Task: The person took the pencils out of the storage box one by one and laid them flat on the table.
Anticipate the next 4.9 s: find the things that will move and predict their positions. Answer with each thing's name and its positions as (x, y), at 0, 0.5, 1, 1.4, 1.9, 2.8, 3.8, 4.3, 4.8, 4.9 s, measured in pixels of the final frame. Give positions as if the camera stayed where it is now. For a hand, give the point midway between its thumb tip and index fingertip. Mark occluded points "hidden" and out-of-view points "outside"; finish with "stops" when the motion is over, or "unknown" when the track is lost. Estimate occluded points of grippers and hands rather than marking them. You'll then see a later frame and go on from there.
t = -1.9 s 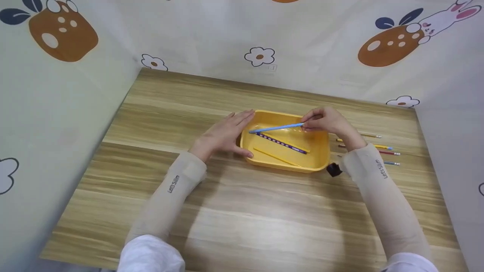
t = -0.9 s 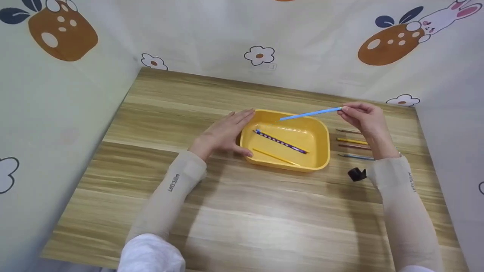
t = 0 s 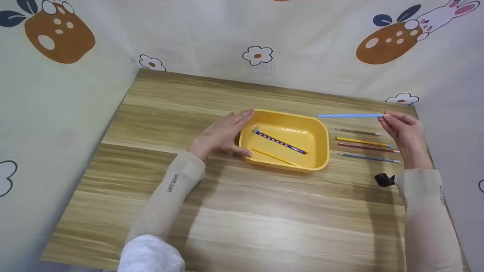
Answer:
light blue pencil: (353, 116) (361, 120) (361, 122) stops
right hand: (383, 116) (389, 120) (384, 123) (381, 128) (383, 131) (383, 133) (376, 128) (363, 130) (346, 133) (341, 134)

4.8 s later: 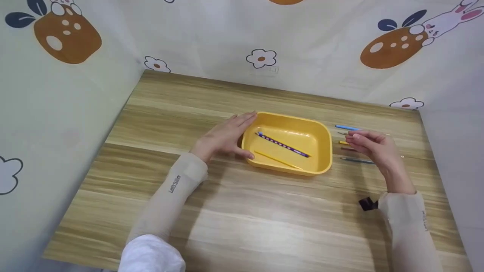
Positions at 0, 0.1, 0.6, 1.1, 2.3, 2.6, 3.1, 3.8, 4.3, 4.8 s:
yellow pencil with blue eraser: (281, 161) (281, 161) (281, 161) (281, 161) (279, 164) (280, 165) (290, 159) (302, 146) (324, 136) (349, 132)
right hand: (349, 137) (344, 138) (315, 148) (296, 155) (293, 167) (297, 168) (304, 155) (329, 135) (354, 129) (382, 128)

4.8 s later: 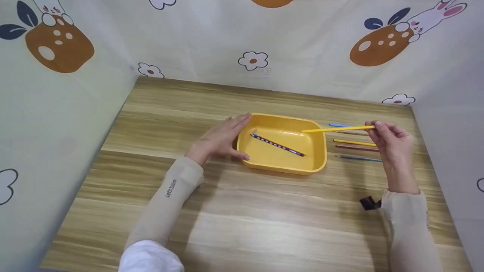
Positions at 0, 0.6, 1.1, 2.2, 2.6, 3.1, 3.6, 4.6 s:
yellow pencil with blue eraser: (341, 129) (365, 141) (370, 159) (369, 164) (370, 164) (368, 165) (368, 167) (372, 168)
right hand: (374, 124) (399, 140) (402, 158) (388, 172) (392, 171) (389, 171) (388, 170) (388, 165)

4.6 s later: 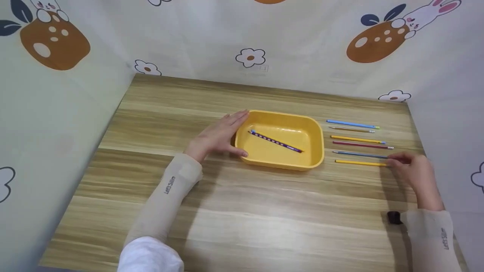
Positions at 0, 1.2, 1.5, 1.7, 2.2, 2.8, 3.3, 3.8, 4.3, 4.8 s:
yellow pencil with blue eraser: (277, 140) (277, 140) (277, 140) (277, 140) (277, 140) (277, 140) (277, 140) (276, 140) (271, 136) (280, 120)
right hand: (384, 160) (328, 143) (309, 142) (303, 133) (286, 132) (296, 143) (297, 150) (297, 148) (295, 138) (298, 118)

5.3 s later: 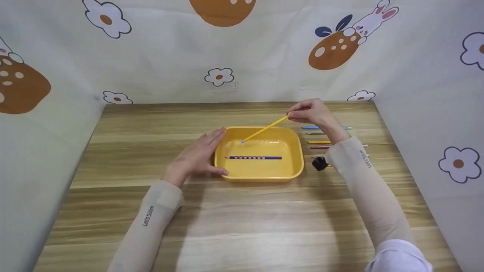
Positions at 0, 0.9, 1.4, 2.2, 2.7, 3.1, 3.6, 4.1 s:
yellow pencil with blue eraser: (267, 128) (316, 109) (321, 116) stops
right hand: (286, 115) (340, 104) (343, 113) (343, 118) (343, 121) (345, 121) (339, 115) (325, 117)

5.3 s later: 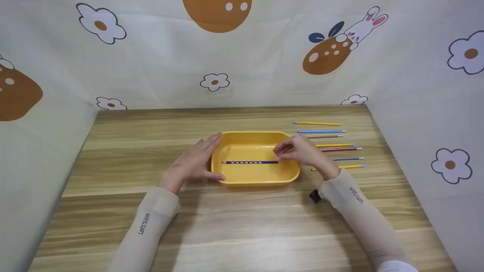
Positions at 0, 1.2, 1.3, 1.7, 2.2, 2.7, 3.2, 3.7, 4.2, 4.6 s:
dark blue dotted pencil: (250, 162) (250, 162) (250, 162) (250, 162) (250, 162) (249, 161) (250, 157) (250, 154) (251, 152) (254, 150)
right hand: (273, 157) (247, 153) (248, 156) (250, 165) (250, 164) (250, 163) (251, 160) (250, 158) (251, 155) (254, 153)

